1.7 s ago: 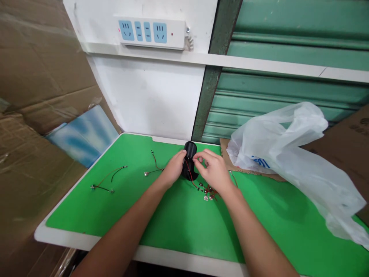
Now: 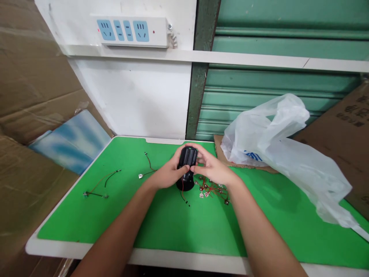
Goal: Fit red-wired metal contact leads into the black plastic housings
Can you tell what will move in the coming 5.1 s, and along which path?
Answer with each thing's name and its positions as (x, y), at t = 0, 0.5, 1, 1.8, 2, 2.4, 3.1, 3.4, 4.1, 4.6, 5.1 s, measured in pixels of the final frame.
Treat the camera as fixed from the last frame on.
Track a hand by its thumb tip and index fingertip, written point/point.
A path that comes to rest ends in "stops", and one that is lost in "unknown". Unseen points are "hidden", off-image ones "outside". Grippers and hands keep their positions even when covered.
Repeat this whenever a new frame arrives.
black plastic housing: (186, 168) (186, 168) (187, 167) (187, 168) (186, 168) (187, 167) (183, 161) (183, 161) (182, 160) (186, 161) (187, 163)
red-wired metal contact lead: (183, 189) (183, 188) (183, 187) (183, 188) (183, 187) (184, 186) (187, 172) (187, 172) (187, 170) (180, 178) (180, 183)
left hand: (191, 166)/(190, 145) (192, 165)/(190, 146) (193, 165)/(191, 146) (193, 164)/(190, 147) (193, 164)/(191, 147) (192, 165)/(190, 147) (180, 148)/(186, 146) (180, 149)/(186, 145) (178, 148)/(181, 141) (183, 151)/(186, 142) (191, 162)/(188, 141)
right hand: (192, 169)/(186, 146) (191, 169)/(186, 147) (191, 169)/(186, 146) (191, 169)/(186, 147) (191, 169)/(186, 147) (190, 169)/(186, 147) (189, 159)/(187, 160) (189, 160)/(187, 161) (188, 159)/(184, 160) (191, 161)/(195, 132) (192, 164)/(188, 139)

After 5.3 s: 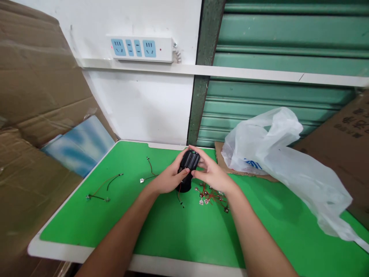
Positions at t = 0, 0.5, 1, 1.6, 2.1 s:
left hand: (191, 169)/(190, 148) (191, 169)/(191, 150) (192, 168)/(191, 153) (190, 170)/(191, 152) (187, 159)/(191, 152)

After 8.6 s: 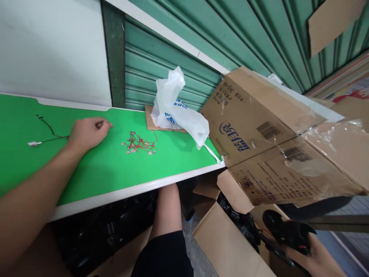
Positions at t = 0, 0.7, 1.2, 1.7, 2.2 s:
bunch of black plastic housings: (288, 235) (138, 141) (48, 105) (72, 115) (96, 121)
left hand: (107, 126)/(110, 126) (77, 108)/(90, 119) (18, 97)/(45, 103) (32, 100)/(65, 108) (70, 122)/(75, 116)
right hand: (283, 242)/(283, 231) (125, 162)/(133, 120) (24, 107)/(57, 97) (60, 115)/(81, 108) (81, 115)/(98, 113)

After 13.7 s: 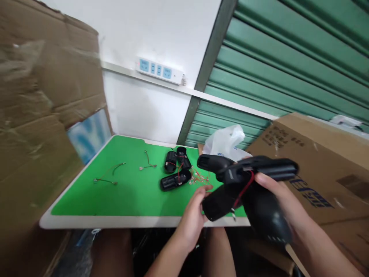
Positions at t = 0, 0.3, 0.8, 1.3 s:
bunch of black plastic housings: (245, 189) (183, 150) (132, 146) (114, 161)
left hand: (204, 190)/(212, 188) (158, 159)/(167, 156) (91, 163)/(110, 154) (103, 166)/(100, 162)
right hand: (252, 173)/(244, 164) (180, 134)/(181, 134) (120, 146)/(128, 137) (103, 165)/(112, 153)

